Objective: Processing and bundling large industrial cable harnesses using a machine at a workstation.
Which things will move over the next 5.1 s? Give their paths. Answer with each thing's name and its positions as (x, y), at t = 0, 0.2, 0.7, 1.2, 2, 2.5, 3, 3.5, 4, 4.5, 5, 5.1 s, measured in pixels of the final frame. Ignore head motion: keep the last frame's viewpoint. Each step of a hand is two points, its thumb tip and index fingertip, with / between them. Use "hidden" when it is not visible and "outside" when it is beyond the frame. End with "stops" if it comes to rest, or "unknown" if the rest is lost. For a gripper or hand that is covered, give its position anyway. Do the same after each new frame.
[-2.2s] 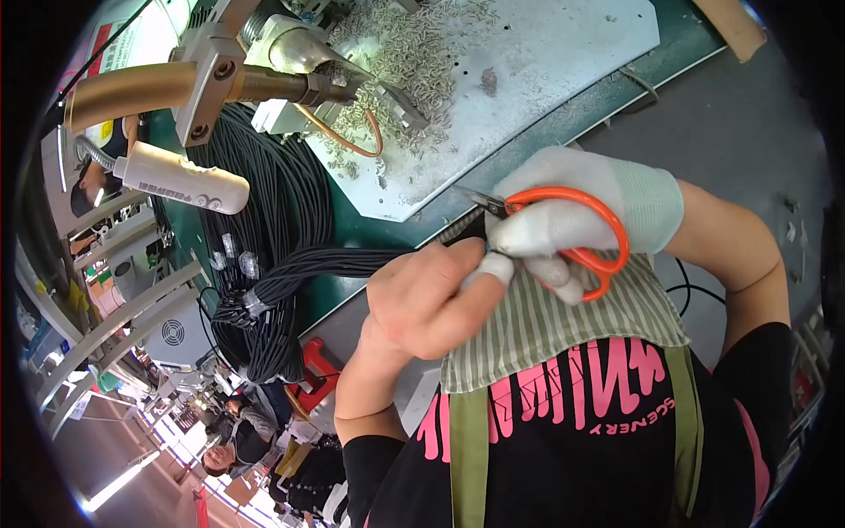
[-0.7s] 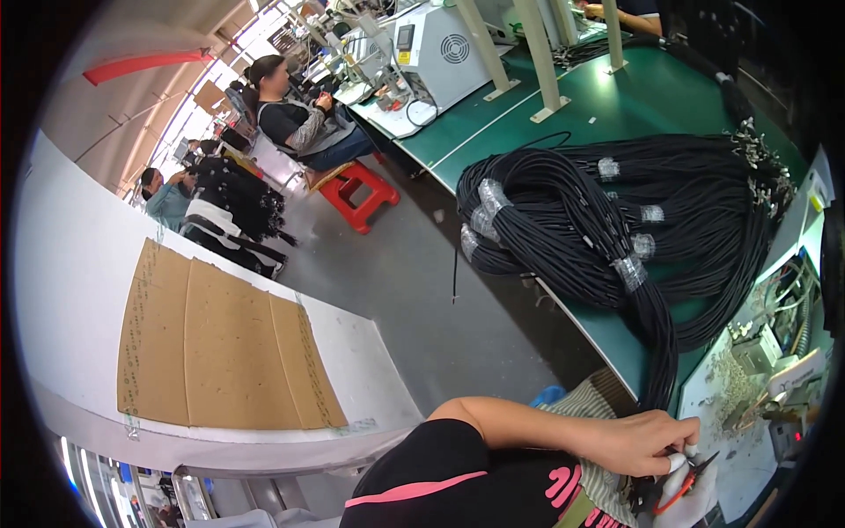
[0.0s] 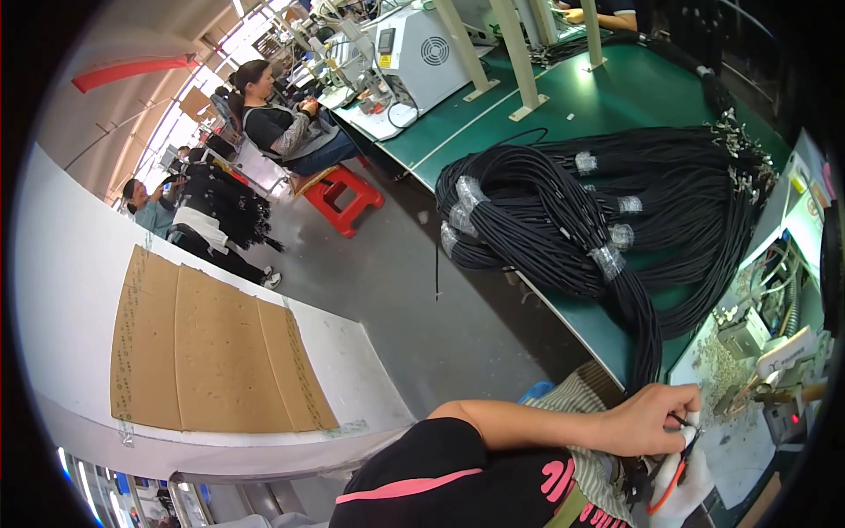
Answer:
orange-handled scissors: (675, 475) (672, 464) (667, 436) (666, 450) (680, 448) (685, 446) (696, 451) (697, 452) (700, 456) stops
taped bundle of black cables: (615, 271) (608, 274) (640, 286) (616, 276) (611, 265) (612, 266) (611, 266) (611, 267) (612, 265) stops
left hand: (676, 440)/(684, 412) (670, 425)/(675, 403) (665, 405)/(669, 391) (674, 408)/(675, 392) (676, 406)/(673, 383) (677, 407)/(678, 383) (670, 421)/(676, 397) (666, 432)/(675, 406) (667, 436)/(678, 406) (672, 438)/(683, 407) (670, 434)/(675, 412) (667, 433)/(671, 411)
right hand: (675, 451)/(681, 445) (669, 433)/(676, 422) (670, 420)/(687, 404) (665, 426)/(677, 407) (681, 425)/(686, 411) (682, 430)/(689, 414) (702, 430)/(714, 408) (695, 432)/(703, 416) (699, 438)/(707, 416) (704, 437)/(713, 420) (696, 468)/(709, 440) (698, 445)/(711, 426)

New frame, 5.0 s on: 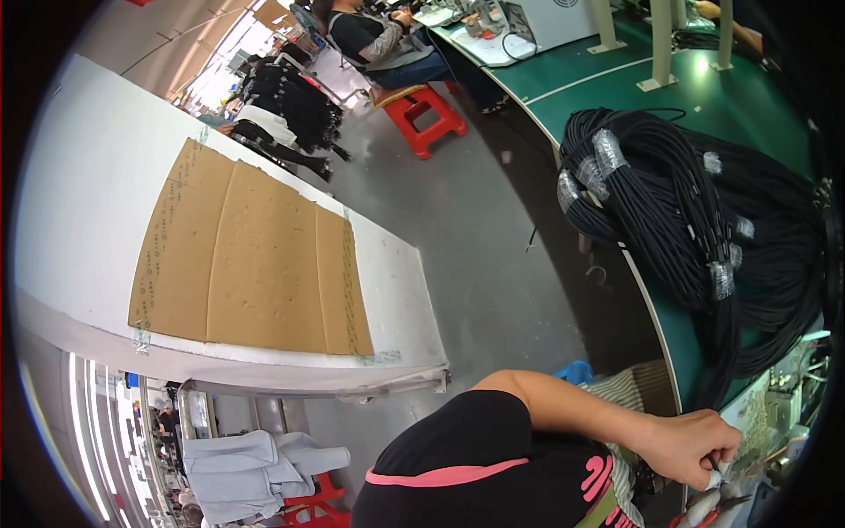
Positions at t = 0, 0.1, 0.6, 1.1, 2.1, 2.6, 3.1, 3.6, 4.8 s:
orange-handled scissors: (710, 513) (710, 511) (715, 512) (713, 502) (702, 521) (697, 522) outside outside (740, 473)
taped bundle of black cables: (721, 288) (718, 288) (720, 286) (716, 284) (751, 346) (763, 386) (765, 402) (765, 393) (753, 374)
left hand: (698, 479)/(711, 459) (697, 477)/(708, 456) (713, 478)/(727, 454) (714, 474)/(729, 453) (717, 483)/(726, 469) (710, 505)/(727, 490) (711, 505)/(724, 494) (709, 502)/(723, 490) (740, 424)/(740, 424)
right hand: (703, 521)/(723, 498) (712, 499)/(728, 485) (731, 482)/(744, 474) (727, 473)/(743, 471) (709, 509)/(737, 503) (700, 516)/(731, 508) (692, 521)/(711, 511) (686, 521)/(705, 511) (750, 456)/(733, 469)

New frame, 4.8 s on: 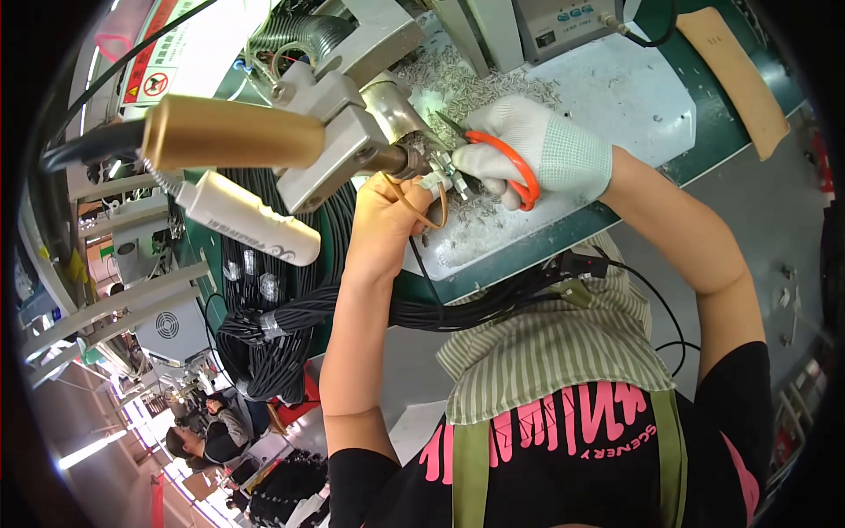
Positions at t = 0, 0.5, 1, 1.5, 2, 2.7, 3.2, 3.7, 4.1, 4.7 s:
orange-handled scissors: (499, 154) (493, 155) (493, 151) (567, 306) (635, 290) (565, 326) (326, 321) (338, 420) (296, 478) (536, 353)
taped bundle of black cables: (301, 314) (302, 308) (303, 309) (291, 328) (306, 296) (272, 401) (206, 363) (273, 295) (254, 315) (275, 289)
left hand: (427, 191)/(430, 188) (434, 193)/(431, 179) (433, 193)/(425, 177) (456, 308)/(452, 284) (503, 311)/(521, 275) (226, 406)/(233, 397) (124, 388)/(131, 391) (225, 253)/(224, 251) (216, 262)/(220, 263) (223, 262)/(226, 256)
right hand: (459, 162)/(492, 178) (454, 167)/(484, 183) (460, 164)/(490, 188) (538, 348)/(547, 347) (607, 333)/(604, 311) (541, 322)/(528, 302) (325, 342)/(325, 326) (347, 449)/(355, 423) (292, 496)/(313, 458) (530, 375)/(537, 354)

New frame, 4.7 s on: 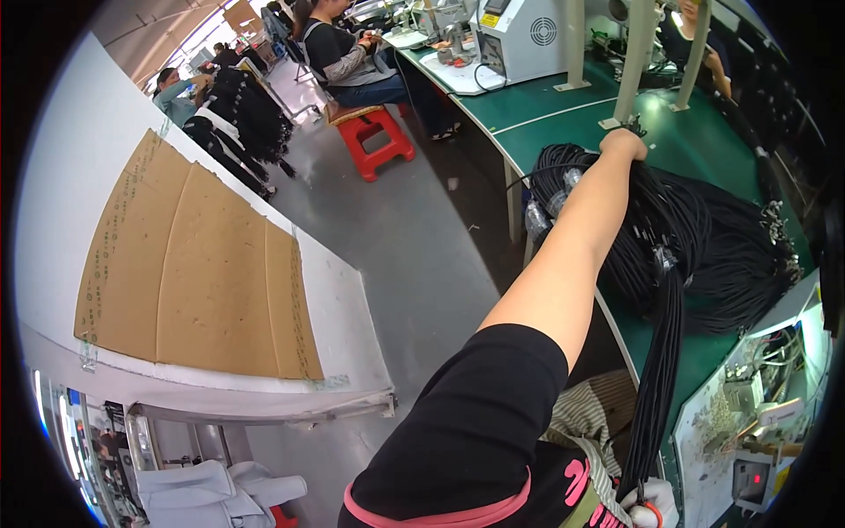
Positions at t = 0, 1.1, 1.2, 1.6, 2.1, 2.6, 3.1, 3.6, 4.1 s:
orange-handled scissors: (647, 508) (637, 526) (636, 525) outside hidden hidden hidden (655, 525) outside
taped bundle of black cables: (667, 264) (658, 264) (653, 263) (653, 266) (659, 273) (664, 281) (655, 291) (649, 281) (657, 297)
left hand: (634, 153)/(628, 150) (628, 153)/(618, 148) (626, 153)/(616, 148) (641, 108)/(620, 96) (616, 477)/(641, 460) (629, 509)/(636, 502) (602, 508)/(602, 509) outside (663, 491)/(657, 488)
right hand: (633, 510)/(627, 505) outside/(612, 527) outside/(612, 525) outside/(609, 522) (662, 527)/(651, 519) (684, 507)/(678, 499) outside/(688, 523) (639, 524)/(661, 513) (695, 521)/(698, 517)

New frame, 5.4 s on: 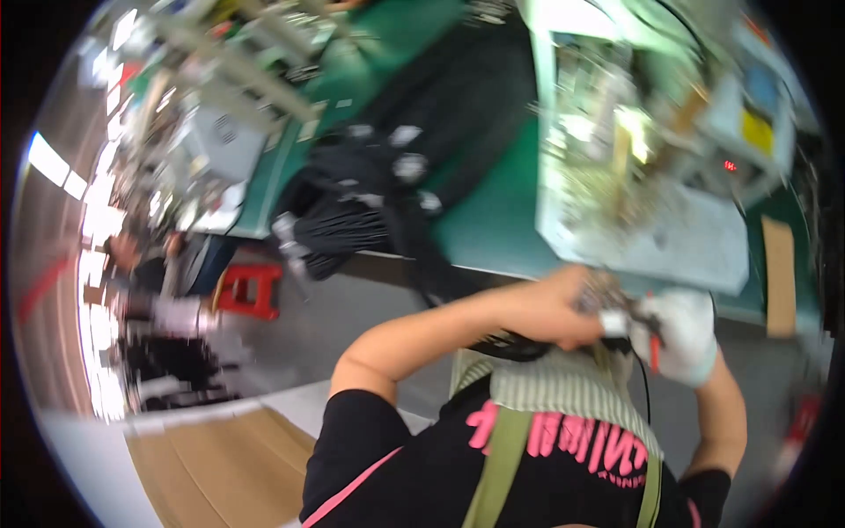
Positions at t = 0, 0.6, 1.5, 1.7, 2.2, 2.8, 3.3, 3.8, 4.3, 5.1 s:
orange-handled scissors: (652, 337) (673, 345) (690, 319) (702, 316) (632, 331) (630, 339) (626, 341) (623, 325) (651, 224) (645, 218)
taped bundle of black cables: (407, 231) (387, 219) (385, 209) (407, 193) (451, 240) (479, 236) (479, 236) (471, 231) (482, 226) (491, 207)
left hand: (605, 331)/(617, 312) (605, 360)/(639, 346) (633, 350)/(648, 334) (637, 329)/(640, 308) (611, 298)/(600, 281) (605, 304)/(610, 273) (609, 301)/(601, 271) (603, 278)/(591, 260) (600, 204)/(591, 206) (594, 207)/(594, 207)
right hand: (632, 323)/(635, 314) (652, 319)/(646, 342) (648, 280)/(643, 288) (667, 282)/(664, 287) (628, 321)/(642, 288) (620, 333)/(623, 315) (612, 332)/(616, 322) (609, 316)/(607, 323) (638, 209)/(640, 237) (626, 205)/(632, 233)

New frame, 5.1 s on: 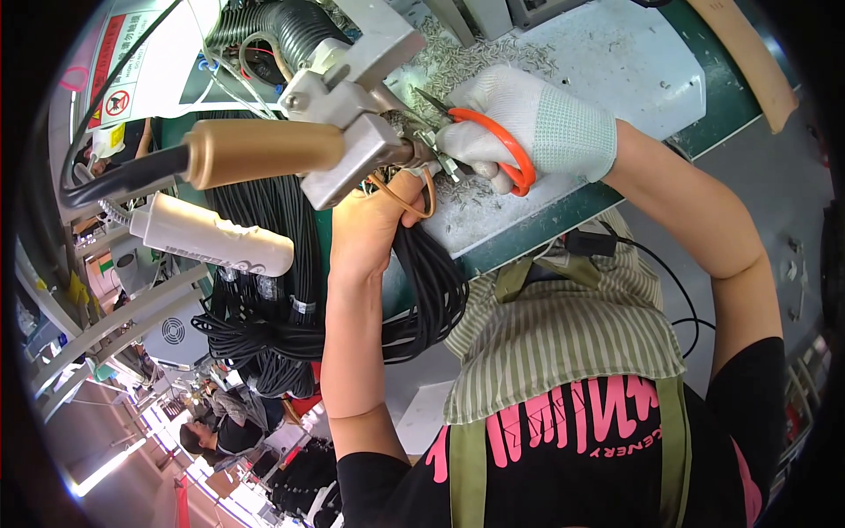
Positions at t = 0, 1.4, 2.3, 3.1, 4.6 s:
orange-handled scissors: (486, 132) (543, 261) (562, 301) (569, 330) (486, 129)
taped bundle of black cables: (293, 341) (301, 378) (309, 391) (311, 380) (300, 345)
left hand: (418, 172)/(418, 171) (473, 288)/(446, 269) (514, 336)/(503, 311) (507, 295)/(472, 279) (422, 158)/(410, 165)
right hand: (442, 146)/(485, 167) (510, 276)/(521, 269) (534, 340)/(536, 321) (549, 335)/(549, 318) (438, 135)/(472, 156)

